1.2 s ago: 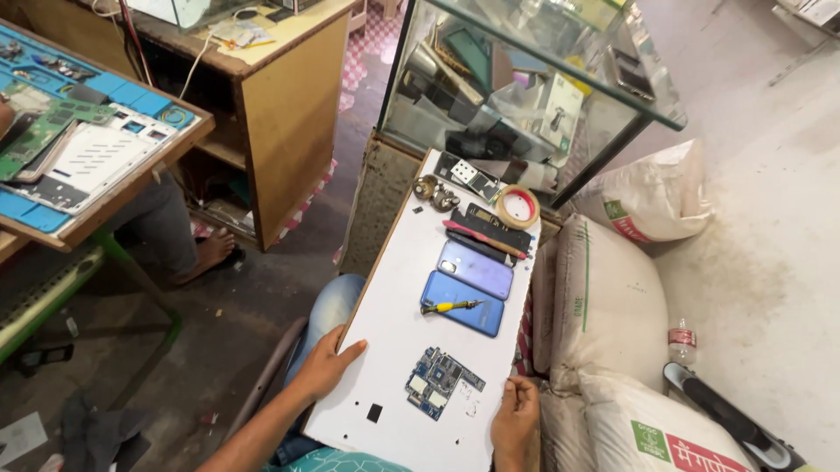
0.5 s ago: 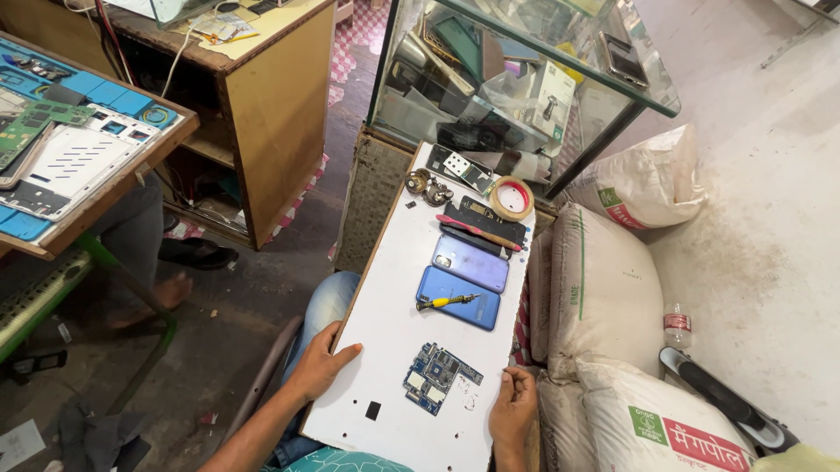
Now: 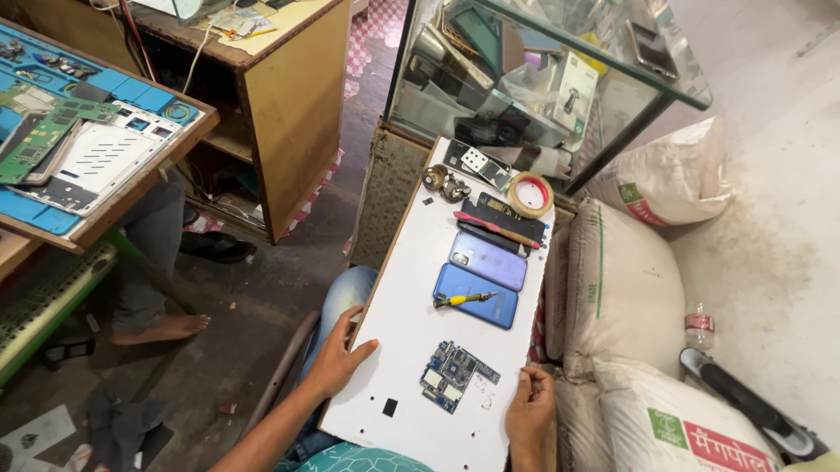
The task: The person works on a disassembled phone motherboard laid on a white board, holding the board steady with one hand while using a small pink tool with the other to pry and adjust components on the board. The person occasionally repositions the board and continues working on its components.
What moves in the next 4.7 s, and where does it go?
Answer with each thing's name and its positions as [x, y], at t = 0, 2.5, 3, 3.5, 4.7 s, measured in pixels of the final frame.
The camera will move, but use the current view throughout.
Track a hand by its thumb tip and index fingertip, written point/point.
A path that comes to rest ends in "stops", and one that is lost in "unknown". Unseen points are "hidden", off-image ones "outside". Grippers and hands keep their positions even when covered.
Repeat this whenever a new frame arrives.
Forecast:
blue phone motherboard: [451, 375] [451, 375] [463, 384] [464, 395] [456, 396]
left hand: [392, 334]/[369, 293] outside [458, 421]/[483, 359] [470, 450]/[464, 363] [468, 451]/[459, 362]

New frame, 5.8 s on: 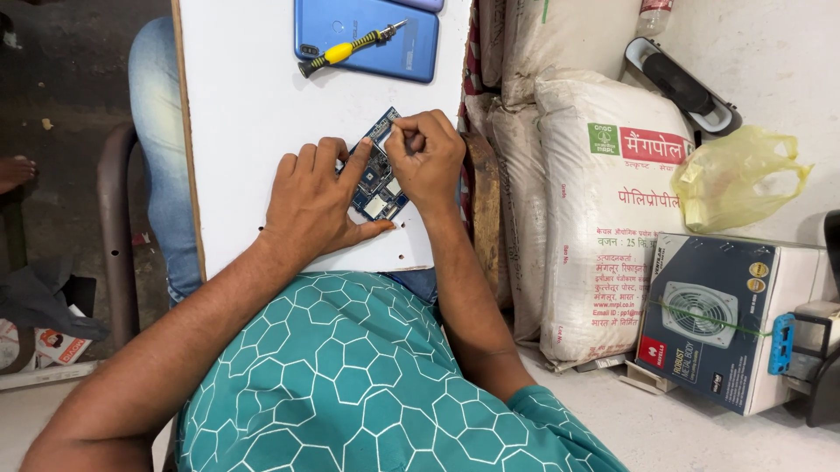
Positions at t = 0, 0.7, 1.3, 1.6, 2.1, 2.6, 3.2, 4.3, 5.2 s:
tiny black component: [392, 123] [384, 131] [394, 121] [388, 123] [408, 112] [393, 124] [392, 124] [432, 130] [391, 120]
right hand: [389, 122]/[389, 115] [388, 134]/[386, 129] [395, 124]/[394, 118] [385, 123]/[385, 116] [407, 112]/[406, 103] [393, 126]/[392, 116] [386, 118]/[386, 111] [422, 106]/[424, 98] [389, 119]/[388, 108]

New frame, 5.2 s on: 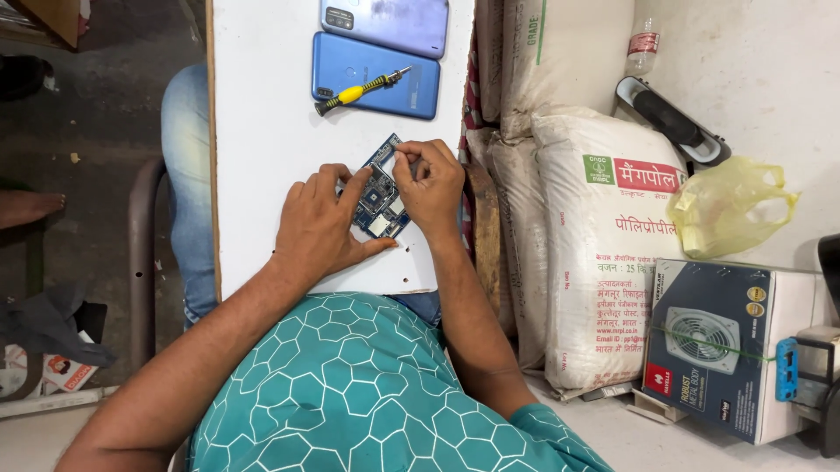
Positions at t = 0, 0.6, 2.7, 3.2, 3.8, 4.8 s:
blue phone motherboard: [379, 201] [379, 196] [384, 182] stops
left hand: [397, 253]/[365, 170] [397, 237]/[371, 153] [405, 377]/[414, 353] [463, 352]/[465, 334] [497, 318]/[519, 302] unknown
right hand: [394, 148]/[394, 138] [385, 151]/[386, 139] [403, 149]/[404, 142] [408, 151]/[409, 144] [410, 157]/[412, 149] [403, 143]/[404, 134]

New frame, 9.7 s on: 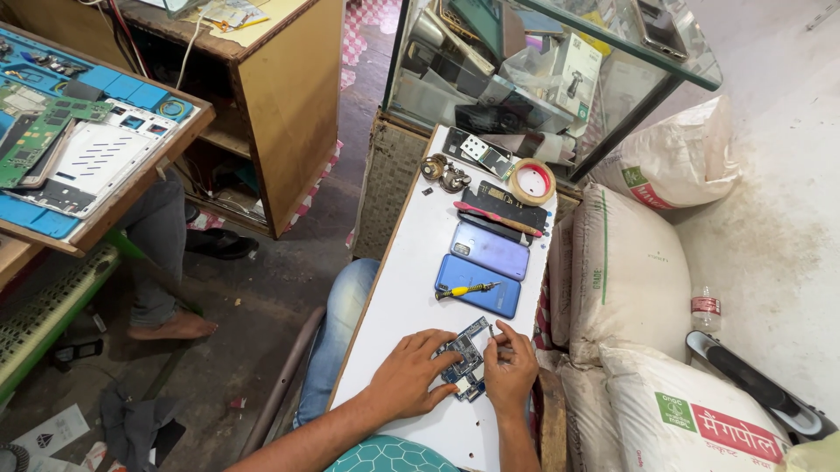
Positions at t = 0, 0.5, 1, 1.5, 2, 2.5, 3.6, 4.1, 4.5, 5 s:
tiny black component: [492, 330] [495, 338] [495, 339] [494, 344] [491, 339] [502, 339] [512, 339] [492, 339] [481, 336] [473, 336]
right hand: [492, 342]/[496, 321] [496, 342]/[492, 333] [496, 344]/[495, 332] [496, 347]/[490, 337] [492, 347]/[488, 332] [502, 343]/[499, 330] [505, 336]/[514, 319] [493, 332]/[491, 327] [479, 333]/[479, 324] [471, 331]/[471, 326]

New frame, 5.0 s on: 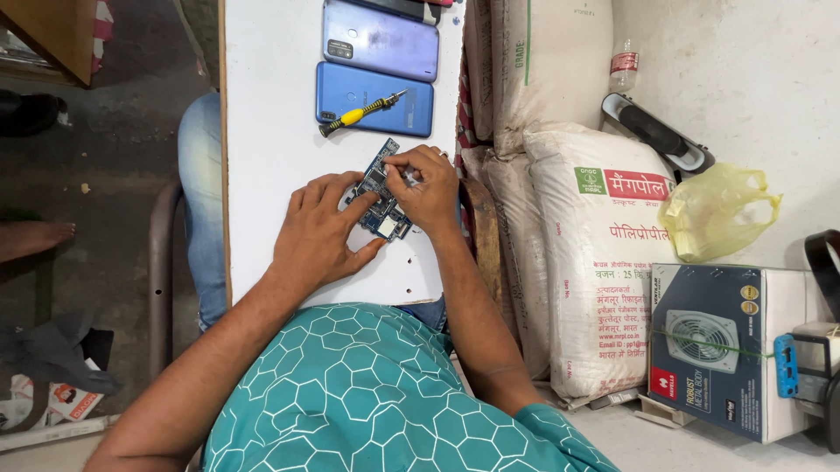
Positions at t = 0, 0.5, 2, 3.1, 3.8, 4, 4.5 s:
left hand: [379, 244]/[374, 196] [384, 231]/[376, 183] [382, 231]/[373, 183] [386, 231]/[377, 183] stops
right hand: [381, 157]/[380, 150] [380, 149]/[384, 148] [384, 153]/[384, 147] [391, 152]/[391, 144] [397, 143]/[396, 135] [397, 144]/[397, 136] [390, 149]/[390, 135]

